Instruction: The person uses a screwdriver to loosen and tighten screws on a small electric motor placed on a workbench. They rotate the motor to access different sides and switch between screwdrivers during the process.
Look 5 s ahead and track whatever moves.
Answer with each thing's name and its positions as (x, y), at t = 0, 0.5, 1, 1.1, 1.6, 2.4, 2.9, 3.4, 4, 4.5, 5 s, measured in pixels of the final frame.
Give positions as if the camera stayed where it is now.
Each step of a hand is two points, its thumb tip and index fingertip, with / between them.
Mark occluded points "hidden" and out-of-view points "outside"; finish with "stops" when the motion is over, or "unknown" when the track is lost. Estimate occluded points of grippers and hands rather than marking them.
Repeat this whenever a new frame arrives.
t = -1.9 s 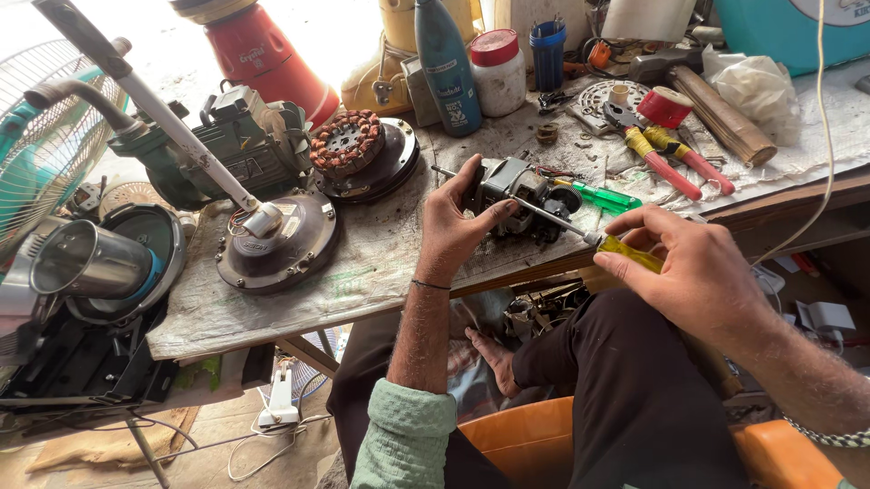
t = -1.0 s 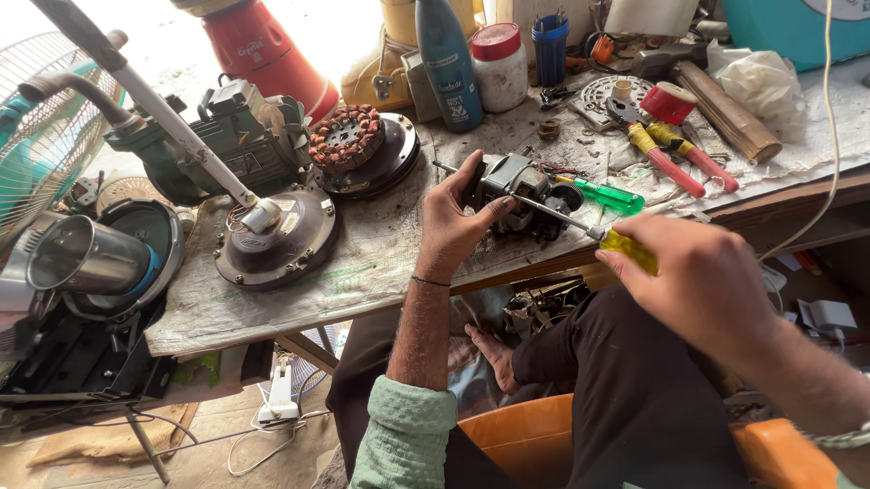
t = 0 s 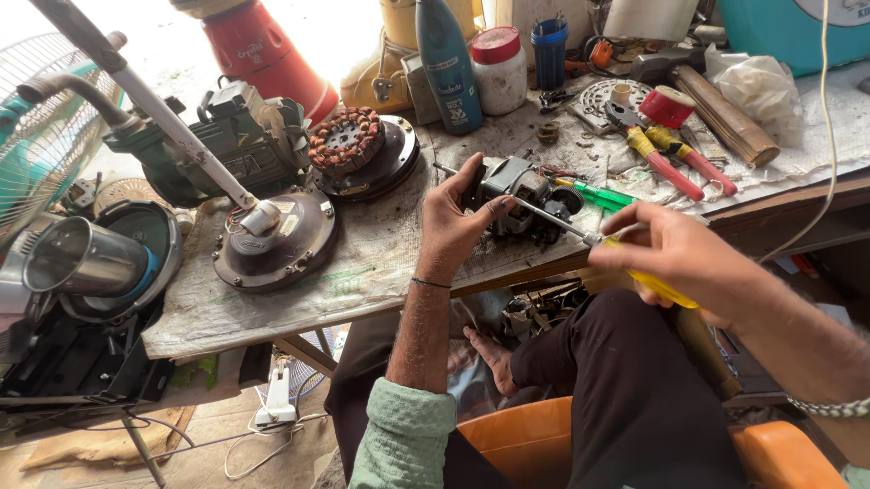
right hand: (600, 250)/(602, 240) (604, 231)/(595, 228) (599, 238)/(585, 226) (600, 234)/(592, 237) (613, 227)/(600, 222) (607, 233)/(593, 234) (604, 255)/(596, 223) (607, 259)/(605, 228) (606, 244)/(600, 221) (602, 265)/(605, 231) (596, 262)/(618, 240)

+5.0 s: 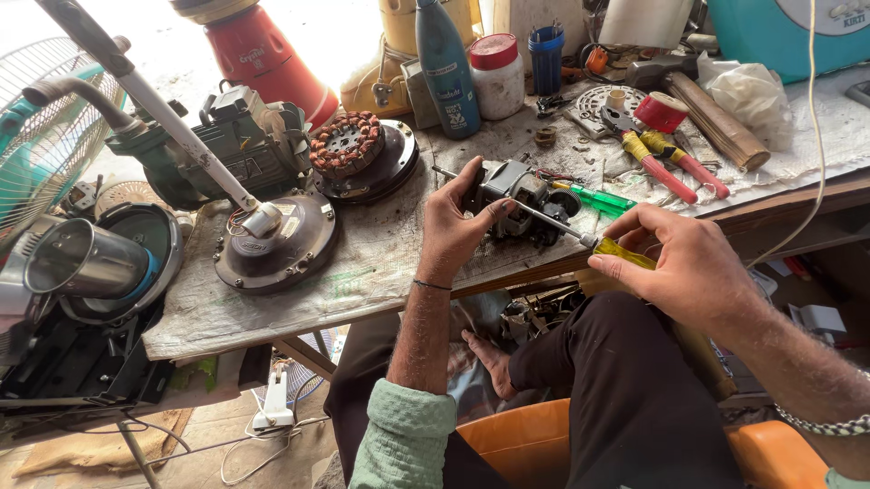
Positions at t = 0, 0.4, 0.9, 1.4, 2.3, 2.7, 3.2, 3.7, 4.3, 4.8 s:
left hand: (514, 206)/(479, 159) (516, 210)/(509, 165) (511, 210)/(519, 192) (513, 205)/(520, 192) (518, 208)/(521, 189) (514, 204)/(506, 179) (532, 218)/(477, 155) (547, 225)/(474, 163) (560, 224)/(476, 159) (566, 224)/(476, 158)
right hand: (593, 264)/(614, 243) (592, 263)/(609, 235) (601, 264)/(615, 238) (604, 260)/(618, 235) (608, 257)/(603, 215) (608, 265)/(614, 235) (603, 263)/(611, 232) (594, 251)/(604, 229) (596, 251)/(589, 231) (592, 270)/(586, 234)

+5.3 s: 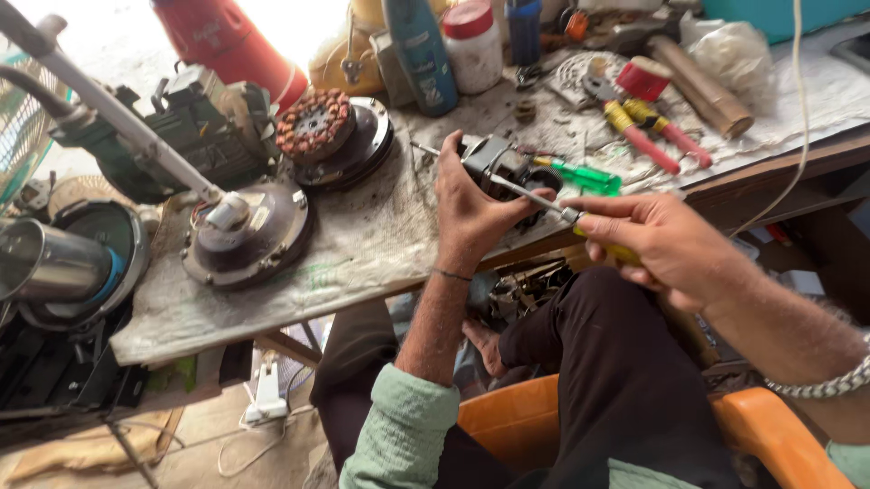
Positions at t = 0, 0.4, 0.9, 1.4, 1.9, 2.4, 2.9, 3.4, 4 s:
small grey electric motor: (502, 173) (498, 172) (499, 173) (499, 174) (498, 179) (491, 181) (500, 180) (497, 184) (492, 188)
yellow-handled screwdriver: (578, 221) (579, 221) (568, 224) (570, 228) (603, 212) (614, 145) (601, 140) stops
green-handled screwdriver: (563, 171) (563, 171) (563, 171) (563, 171) (563, 171) (563, 171) (553, 170) (599, 139) (582, 134)
left hand: (551, 199)/(458, 135) (549, 196)/(453, 135) (549, 198)/(454, 136) (540, 207)/(450, 133) (555, 208)/(455, 133) (529, 211)/(451, 140) (542, 215)/(459, 142) (542, 205)/(468, 125) (514, 182)/(484, 155)
right hand: (584, 224)/(562, 206) (576, 246)/(560, 213) (570, 233)/(553, 205) (577, 246)/(566, 206) (605, 234)/(606, 197) (608, 167)/(604, 133) (556, 193)/(560, 169) (590, 176)/(596, 146) (602, 179)/(603, 145)

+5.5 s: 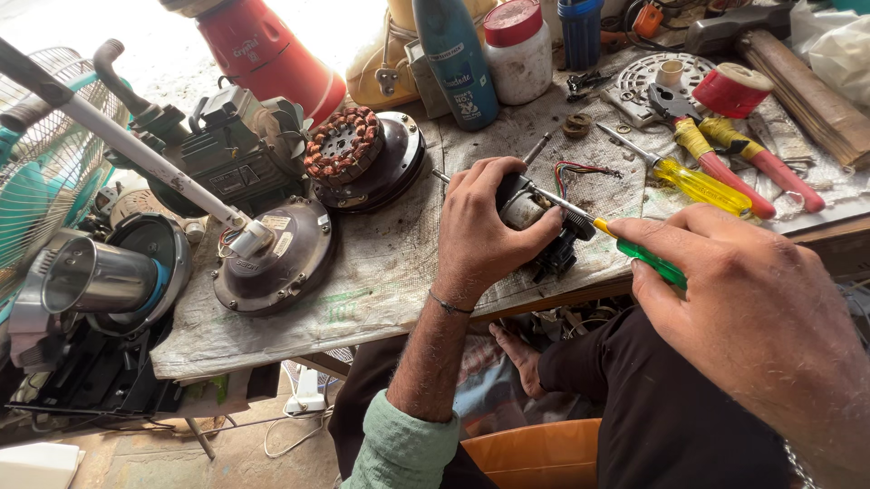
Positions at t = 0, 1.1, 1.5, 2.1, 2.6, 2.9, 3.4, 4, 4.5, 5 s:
small grey electric motor: (529, 215) (534, 217) (536, 215) (546, 212) (557, 212) (562, 212) (558, 209) (560, 203) (563, 201) (544, 205)
left hand: (556, 217)/(519, 172) (558, 215)/(544, 186) (563, 214)/(548, 181) (573, 213)/(559, 178) (592, 235)/(546, 174) (599, 231)/(553, 171) (591, 232)/(551, 179) (604, 229)/(554, 173) (615, 228)/(535, 154) (587, 222)/(528, 174)
right hand: (645, 273)/(626, 228) (648, 264)/(626, 224) (625, 262)/(626, 222) (633, 256)/(636, 218) (632, 261)/(639, 222) (636, 263)/(615, 219) (637, 235)/(624, 203) (624, 251)/(614, 207) (623, 238)/(618, 200) (604, 244)/(597, 211)

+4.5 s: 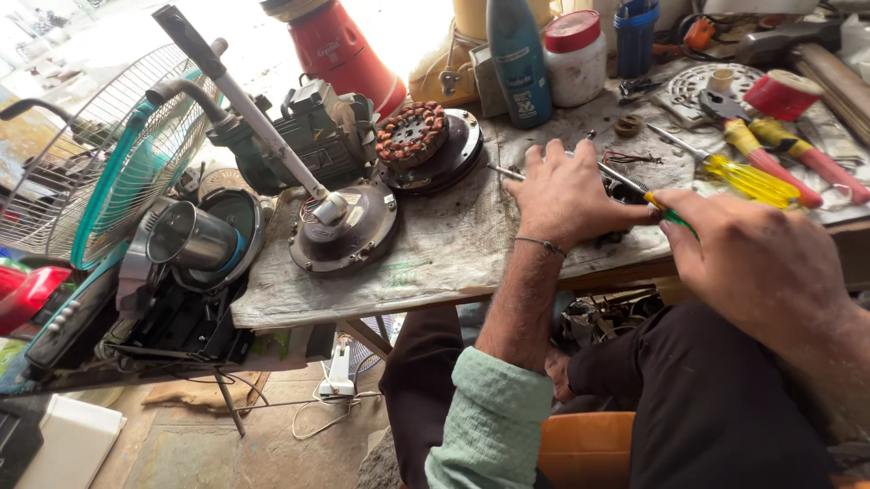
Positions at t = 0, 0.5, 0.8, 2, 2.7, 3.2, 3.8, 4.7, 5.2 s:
small grey electric motor: (608, 198) (589, 202) (583, 197) (580, 195) (579, 203) (580, 195) stops
green-handled screwdriver: (666, 211) (649, 218) (640, 207) (639, 199) (653, 206) (655, 260) (666, 254) (663, 241) (651, 241)
left hand: (659, 224)/(582, 154) (631, 218)/(574, 173) (629, 212)/(576, 169) (639, 211)/(581, 172) (620, 205)/(578, 171) (619, 216)/(541, 151) (632, 218)/(546, 154) (633, 215)/(546, 157) (627, 211)/(546, 156)
right hand: (667, 231)/(664, 196) (650, 235)/(644, 204) (647, 238)/(645, 206) (661, 229)/(644, 195) (642, 214)/(639, 189) (658, 291)/(644, 240) (651, 270)/(643, 234) (686, 270)/(640, 231) (676, 278)/(629, 228)

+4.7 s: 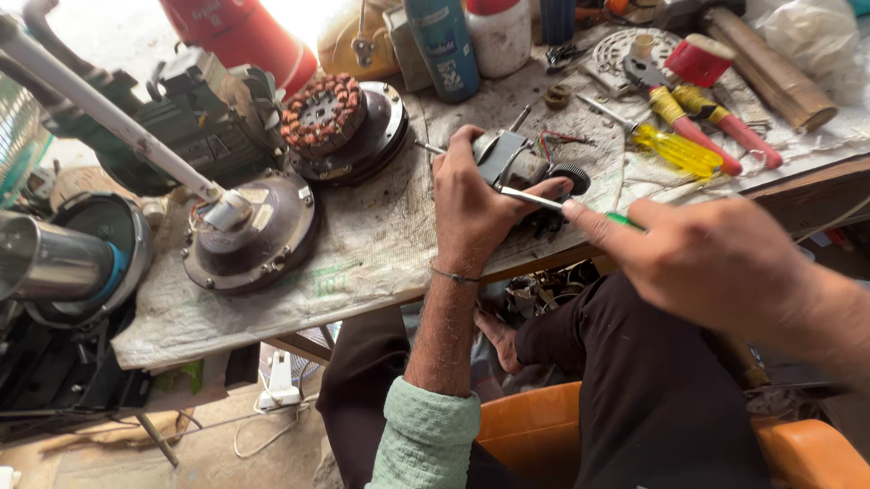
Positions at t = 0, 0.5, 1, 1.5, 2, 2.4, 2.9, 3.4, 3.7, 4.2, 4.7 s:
green-handled screwdriver: (598, 216) (587, 217) (587, 220) (587, 221) (590, 217) (602, 214) (596, 213) (591, 217) (601, 220) (574, 225) (624, 206)
left hand: (567, 191)/(477, 134) (561, 187)/(476, 133) (561, 187)/(475, 132) (561, 189)/(477, 133) (564, 182)/(477, 131) (573, 181)/(487, 129) (534, 228)/(489, 119) (527, 237)/(525, 141) (533, 234)/(511, 149) (535, 234)/(507, 160) (519, 238)/(529, 100)
right hand: (620, 243)/(575, 207) (612, 252)/(565, 205) (616, 254)/(563, 210) (614, 256)/(562, 213) (599, 258)/(564, 206) (630, 252)/(579, 204) (613, 254)/(572, 206) (625, 247)/(567, 211) (641, 256)/(577, 217) (611, 260)/(572, 214) (610, 232)/(605, 186)

